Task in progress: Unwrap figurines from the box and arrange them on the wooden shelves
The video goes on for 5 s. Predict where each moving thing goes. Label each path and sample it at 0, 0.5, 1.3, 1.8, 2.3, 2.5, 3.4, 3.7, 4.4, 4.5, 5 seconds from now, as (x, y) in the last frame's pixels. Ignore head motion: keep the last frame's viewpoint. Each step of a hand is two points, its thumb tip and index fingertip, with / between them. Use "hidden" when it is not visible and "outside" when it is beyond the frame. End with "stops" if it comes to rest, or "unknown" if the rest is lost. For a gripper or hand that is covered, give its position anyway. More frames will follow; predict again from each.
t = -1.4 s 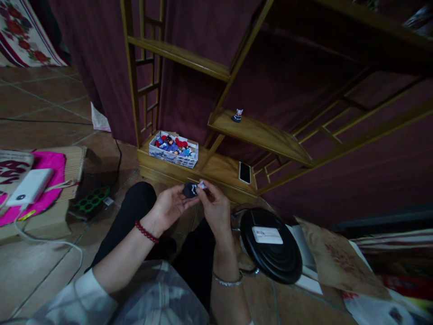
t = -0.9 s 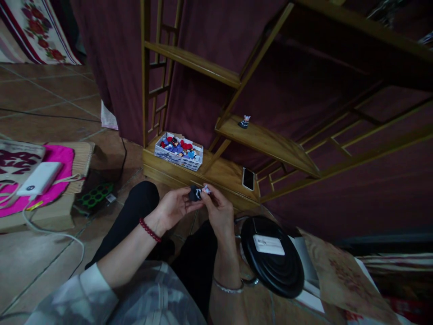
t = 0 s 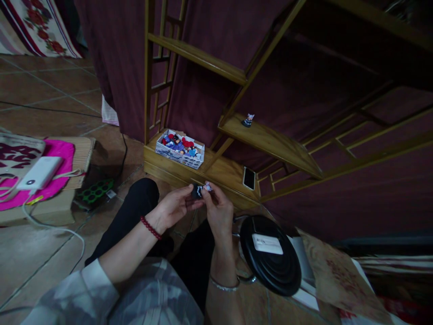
small white cat figurine on dark base: (202, 190) (201, 190) (203, 192) (203, 191) (203, 190) (204, 189) (206, 192) (207, 191) (211, 185) (211, 185) (208, 191)
left hand: (194, 188)/(199, 189) (193, 188)/(199, 190) (195, 187)/(202, 191) (195, 188)/(200, 191) (195, 188)/(200, 191) (196, 187)/(201, 191) (199, 190)/(201, 190) (200, 192)/(201, 192) (206, 186)/(206, 184) (204, 188)/(205, 186) (202, 192)/(202, 190)
right hand: (205, 191)/(206, 182) (204, 191)/(205, 183) (207, 191)/(208, 182) (206, 190)/(207, 182) (206, 190)/(207, 182) (207, 189)/(208, 182) (209, 191)/(207, 185) (210, 192)/(208, 185) (215, 186)/(213, 177) (214, 188)/(211, 178) (211, 193)/(208, 182)

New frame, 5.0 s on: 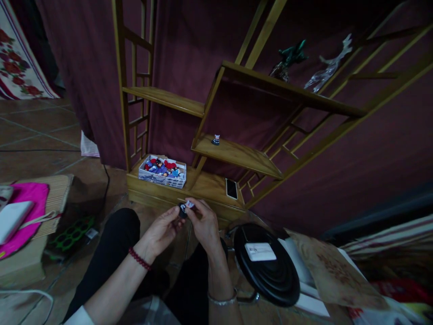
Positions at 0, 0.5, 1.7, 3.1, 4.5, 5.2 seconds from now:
small white cat figurine on dark base: (186, 208) (184, 209) (183, 209) (194, 190) (200, 194) (210, 173)
left hand: (181, 210)/(181, 208) (179, 209)/(181, 208) (179, 212)/(181, 206) (191, 193)/(192, 191) (195, 196)/(196, 192) (205, 176)/(206, 173)
right hand: (189, 209)/(185, 200) (188, 210)/(181, 202) (187, 210)/(181, 202) (198, 193)/(191, 182) (205, 195)/(197, 179) (213, 174)/(209, 164)

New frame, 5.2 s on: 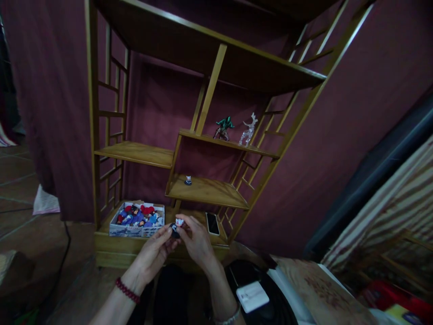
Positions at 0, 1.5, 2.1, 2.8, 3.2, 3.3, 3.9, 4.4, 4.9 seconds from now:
small white cat figurine on dark base: (177, 227) (191, 211) (196, 208) (199, 207) (201, 209) (201, 210) (202, 206) (207, 196) (207, 190)
left hand: (173, 231)/(174, 227) (188, 213)/(189, 210) (193, 210)/(194, 207) (196, 209)/(197, 207) (197, 210)/(198, 208) (197, 210)/(198, 208) (198, 207)/(198, 205) (200, 201)/(203, 196) (199, 199)/(203, 192)
right hand: (180, 229)/(175, 218) (193, 219)/(194, 205) (197, 215)/(197, 204) (200, 211)/(199, 203) (201, 211)/(198, 209) (201, 211)/(198, 209) (200, 212)/(200, 203) (205, 201)/(205, 195) (205, 194)/(206, 190)

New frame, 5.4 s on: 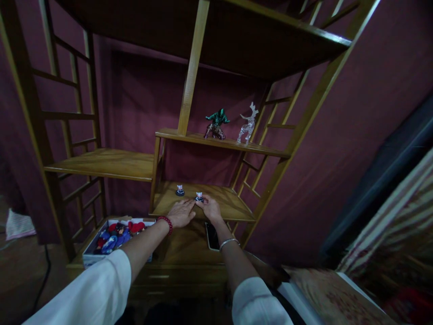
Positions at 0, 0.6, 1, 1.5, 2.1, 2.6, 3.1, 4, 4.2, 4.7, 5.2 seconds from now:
right hand: (197, 202)/(198, 196) (196, 196)/(197, 191) (196, 195)/(197, 190) (196, 195)/(197, 190) (196, 195)/(197, 190) (196, 195)/(197, 190) (197, 195)/(198, 189) (208, 202)/(208, 196) (207, 206)/(205, 202) (197, 225)/(197, 213) (195, 229)/(196, 214)

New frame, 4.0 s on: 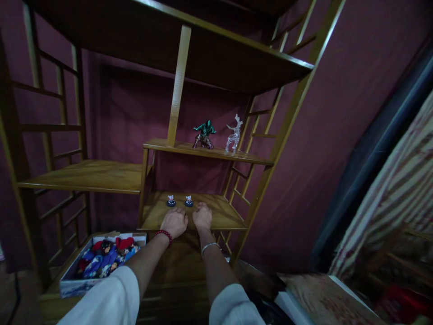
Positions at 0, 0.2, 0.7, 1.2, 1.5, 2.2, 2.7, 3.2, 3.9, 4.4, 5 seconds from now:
left hand: (186, 216)/(185, 215) (187, 221)/(186, 215) (179, 246)/(183, 228) (177, 247)/(182, 230) (175, 249)/(181, 232) (150, 278)/(160, 260) (112, 293)/(123, 273) (110, 297)/(126, 272) (113, 296)/(126, 272) (114, 295)/(127, 271) (111, 303)/(126, 273)
right hand: (200, 212)/(199, 205) (198, 216)/(196, 211) (188, 237)/(188, 224) (186, 242)/(187, 226) (187, 243)/(187, 225) (158, 271)/(155, 255) (132, 293)/(129, 271) (124, 286)/(127, 267) (127, 287)/(128, 267) (128, 286)/(128, 267) (119, 295)/(126, 269)

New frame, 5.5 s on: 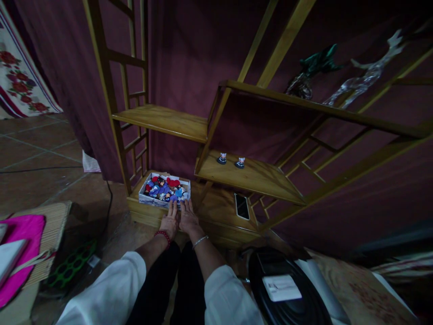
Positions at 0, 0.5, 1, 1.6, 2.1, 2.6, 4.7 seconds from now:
left hand: (173, 219)/(181, 207) (171, 220)/(176, 212) (174, 219)/(179, 208) (176, 219)/(178, 213) (173, 208)/(177, 206) (168, 195)/(166, 194) (167, 197)/(171, 188)
right hand: (179, 218)/(182, 203) (182, 206)/(178, 204) (176, 202)/(173, 206) (171, 194)/(173, 203) (171, 192)/(173, 201) (172, 193)/(171, 199) (172, 195)/(173, 190)

